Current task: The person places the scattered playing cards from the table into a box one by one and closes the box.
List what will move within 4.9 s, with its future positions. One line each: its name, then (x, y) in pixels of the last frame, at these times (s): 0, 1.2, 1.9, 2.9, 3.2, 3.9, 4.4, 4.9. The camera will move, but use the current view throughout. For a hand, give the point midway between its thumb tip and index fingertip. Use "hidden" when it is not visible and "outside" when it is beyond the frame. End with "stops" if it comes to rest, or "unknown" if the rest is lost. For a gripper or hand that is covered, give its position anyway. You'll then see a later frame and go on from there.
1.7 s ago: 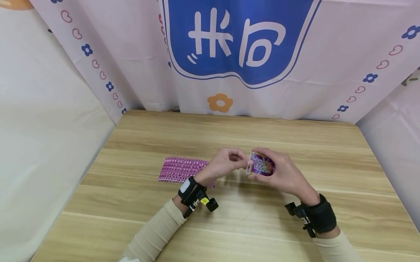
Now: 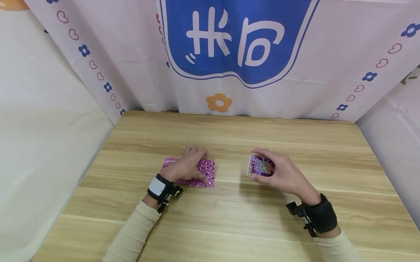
purple playing card box: (261, 165) (260, 166) (262, 166) (260, 168) (258, 170) (254, 171) stops
pink patterned playing card: (206, 173) (229, 154) (237, 160) (241, 166) (243, 168) (243, 173) hidden hidden
left hand: (203, 171) (223, 151) (227, 152) (230, 161) (234, 164) (237, 171) (229, 171) (204, 168)
right hand: (246, 164) (245, 166) (245, 164) (243, 167) (240, 168) stops

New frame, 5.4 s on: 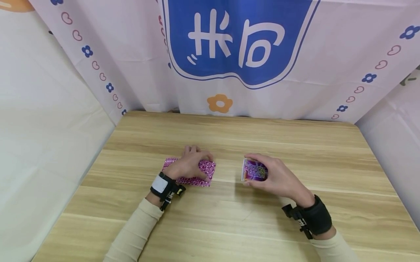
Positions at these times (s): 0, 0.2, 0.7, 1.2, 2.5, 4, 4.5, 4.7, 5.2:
pink patterned playing card: (205, 173) (203, 172) (206, 175) (227, 162) (235, 164) (242, 171) (242, 173) hidden hidden
left hand: (206, 171) (204, 171) (209, 171) (222, 155) (229, 153) (234, 167) (235, 170) (234, 169) (202, 164)

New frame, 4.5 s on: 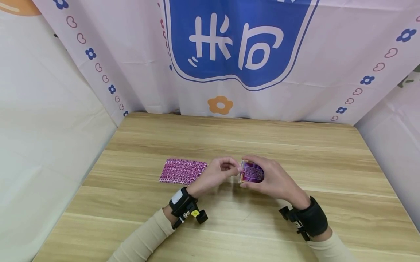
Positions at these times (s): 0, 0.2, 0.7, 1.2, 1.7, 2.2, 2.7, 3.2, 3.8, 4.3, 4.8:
pink patterned playing card: (198, 170) (198, 170) (198, 170) (201, 172) (202, 171) (221, 167) (229, 155) (235, 160) (237, 164) (235, 168) (240, 165)
left hand: (235, 170) (234, 169) (202, 164) (202, 173) (205, 174) (217, 162) (220, 151) (225, 154) (227, 156) (232, 163) (228, 162)

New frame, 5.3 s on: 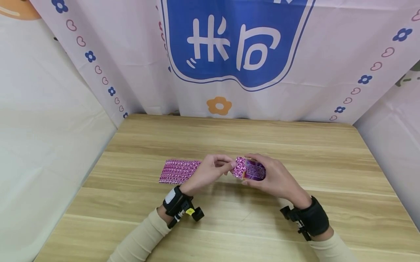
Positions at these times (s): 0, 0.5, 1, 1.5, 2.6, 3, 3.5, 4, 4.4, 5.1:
pink patterned playing card: (194, 169) (194, 169) (194, 169) (194, 169) (205, 175) (203, 172) (214, 167) (224, 157) (229, 157) (233, 162)
left hand: (231, 165) (233, 169) (233, 172) (224, 172) (205, 175) (205, 171) (212, 160) (217, 153) (220, 152) (225, 153)

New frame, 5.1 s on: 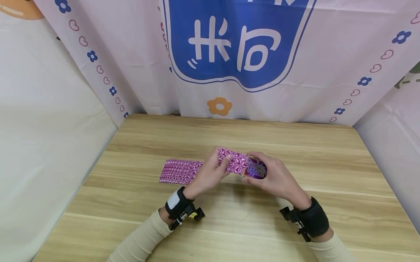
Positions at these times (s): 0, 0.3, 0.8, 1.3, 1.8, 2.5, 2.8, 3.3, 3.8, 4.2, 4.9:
purple playing card box: (256, 168) (254, 170) (255, 170) (254, 170) (254, 171) (252, 172) stops
pink patterned playing card: (233, 162) (234, 165) (238, 166) (240, 168) (240, 170) (241, 172) (240, 173) hidden hidden hidden hidden
pink patterned playing card: (193, 171) (193, 171) (193, 171) (193, 171) (193, 171) (193, 171) (193, 171) (193, 171) (195, 174) (202, 173) (206, 168)
left hand: (225, 153) (229, 157) (228, 166) (231, 169) (230, 168) (231, 172) (232, 174) (212, 165) (194, 169) (203, 172) (205, 165)
right hand: (239, 167) (237, 169) (239, 169) (237, 170) (237, 170) (235, 172) stops

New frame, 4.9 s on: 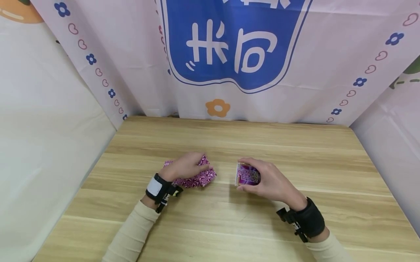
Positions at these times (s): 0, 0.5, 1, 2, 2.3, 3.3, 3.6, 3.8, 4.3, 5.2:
pink patterned playing card: (203, 167) (221, 157) (228, 161) (231, 170) (235, 167) (239, 171) (239, 173) hidden hidden hidden
pink patterned playing card: (205, 178) (192, 173) stops
left hand: (204, 166) (214, 149) (220, 153) (230, 162) (225, 160) (231, 169) (232, 171) (232, 171) (232, 172) (196, 170)

